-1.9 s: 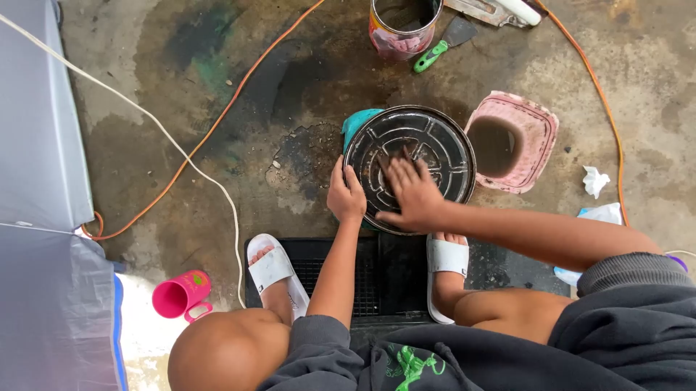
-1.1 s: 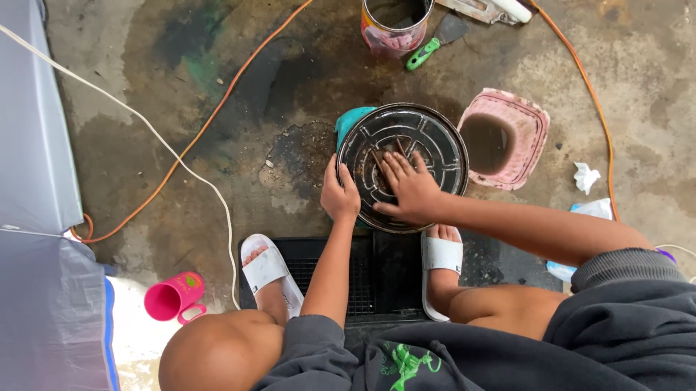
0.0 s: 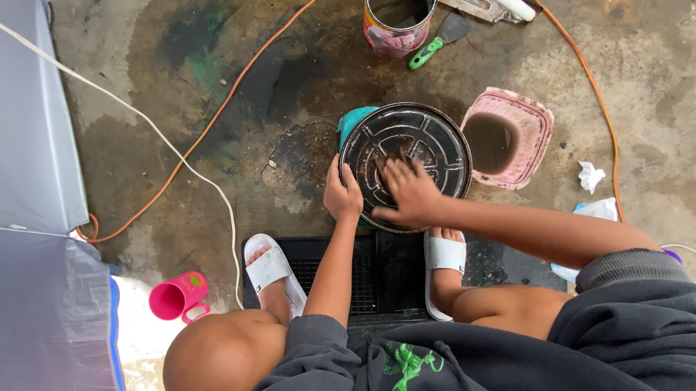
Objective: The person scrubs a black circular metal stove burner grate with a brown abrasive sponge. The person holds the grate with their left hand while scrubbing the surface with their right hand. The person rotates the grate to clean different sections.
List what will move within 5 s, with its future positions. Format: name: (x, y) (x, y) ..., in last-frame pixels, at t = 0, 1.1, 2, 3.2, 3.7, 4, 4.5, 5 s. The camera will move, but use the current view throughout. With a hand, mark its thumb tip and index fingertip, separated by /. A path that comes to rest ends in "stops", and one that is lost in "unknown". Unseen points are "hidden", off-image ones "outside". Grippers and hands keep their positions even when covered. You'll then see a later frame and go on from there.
brown abrasive sponge: (391, 161) (389, 179) (389, 163) (390, 159) (386, 177) (392, 174) (392, 173) (393, 154)
right hand: (369, 216)/(386, 170) (367, 237)/(378, 187) (365, 219)/(381, 171) (369, 214)/(384, 166) (367, 227)/(379, 182) (369, 236)/(383, 183) (367, 238)/(382, 183) (368, 215)/(387, 165)

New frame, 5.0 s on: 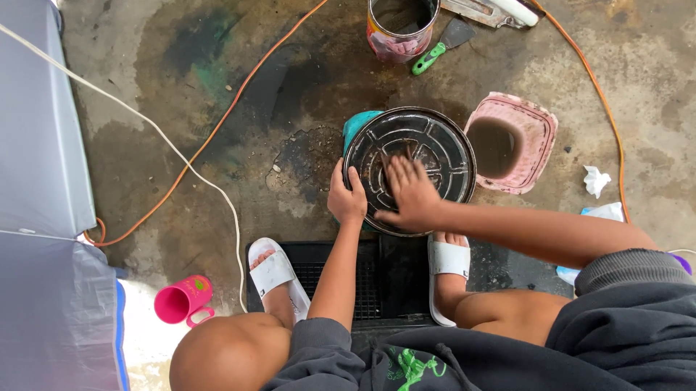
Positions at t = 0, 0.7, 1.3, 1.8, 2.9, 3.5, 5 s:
brown abrasive sponge: (396, 159) (392, 172) (393, 167) (395, 179) (398, 174) (401, 176) (401, 168)
right hand: (372, 220)/(391, 170) (367, 233)/(384, 181) (366, 223)/(385, 174) (366, 239)/(383, 187) (371, 237)/(392, 185) (376, 240)/(395, 186) (384, 225)/(397, 173)

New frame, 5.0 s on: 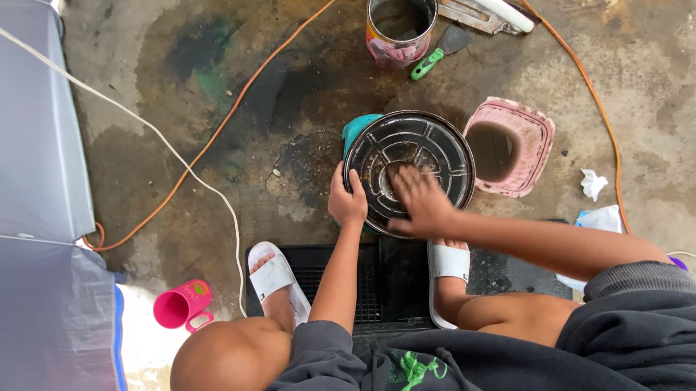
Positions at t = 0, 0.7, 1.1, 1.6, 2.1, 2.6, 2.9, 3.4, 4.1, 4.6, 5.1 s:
brown abrasive sponge: (401, 173) (404, 170) (401, 180) (401, 189) (401, 171) (400, 171) (401, 172) (401, 175) (404, 170) stops
right hand: (385, 230)/(397, 177) (385, 235)/(402, 177) (384, 247)/(396, 189) (380, 256)/(389, 197) (385, 231)/(396, 177) (388, 227)/(396, 176) (390, 226)/(398, 177) (385, 231)/(395, 181) (387, 230)/(401, 176) (390, 224)/(402, 174) (388, 223)/(404, 173)

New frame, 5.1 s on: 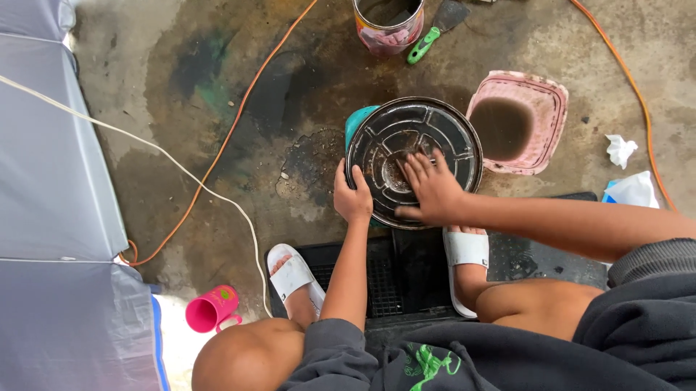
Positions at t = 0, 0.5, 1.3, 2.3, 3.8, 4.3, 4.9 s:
brown abrasive sponge: (411, 161) (410, 170) (409, 163) (400, 159) (400, 164) (400, 183) (398, 203)
right hand: (395, 217)/(407, 164) (396, 234)/(408, 176) (391, 226)/(404, 168) (386, 216)/(396, 164) (382, 223)/(391, 168) (385, 251)/(391, 189) (399, 237)/(394, 196)

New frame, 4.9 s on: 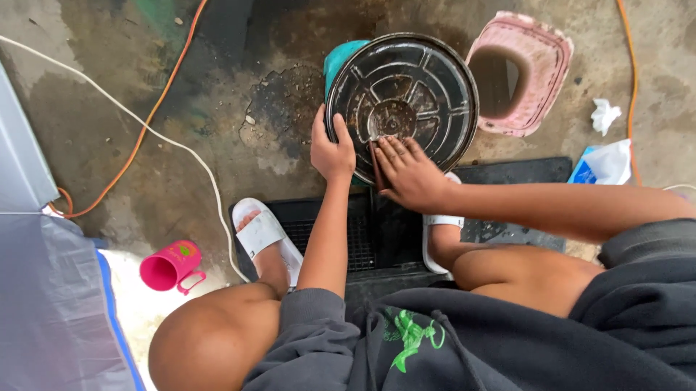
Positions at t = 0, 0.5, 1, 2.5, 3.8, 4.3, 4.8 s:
brown abrasive sponge: (381, 159) (438, 121) (422, 124) (406, 126) (391, 131) stops
left hand: (335, 115)/(321, 106) (338, 118)/(326, 106) (339, 117)/(327, 106) (364, 112)/(329, 102) (360, 115)/(323, 105) stops
right hand: (380, 195)/(377, 150) (451, 148)/(433, 117) (424, 147)/(411, 120) (387, 173)/(389, 130) (377, 165)/(371, 136) (392, 154)/(376, 134) (390, 156)/(378, 130)

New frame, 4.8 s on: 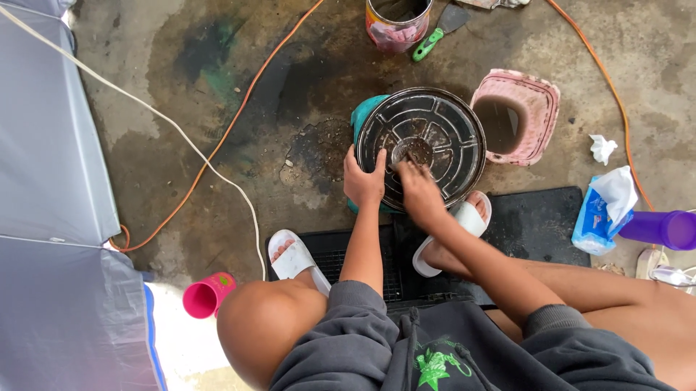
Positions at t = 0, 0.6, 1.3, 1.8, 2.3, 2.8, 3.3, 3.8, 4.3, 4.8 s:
brown abrasive sponge: (410, 162) (419, 151) (415, 161) (413, 165) (413, 164) (408, 168) (408, 167) (408, 163) (409, 159) (409, 155)
right hand: (411, 186)/(399, 164) (411, 171)/(409, 154) (404, 176)/(405, 160) (406, 181)/(403, 164) (413, 186)/(403, 168) (404, 189)/(398, 170) (404, 184)/(399, 168) (403, 183)/(396, 167) (403, 180)/(397, 163) (404, 178)/(396, 160)

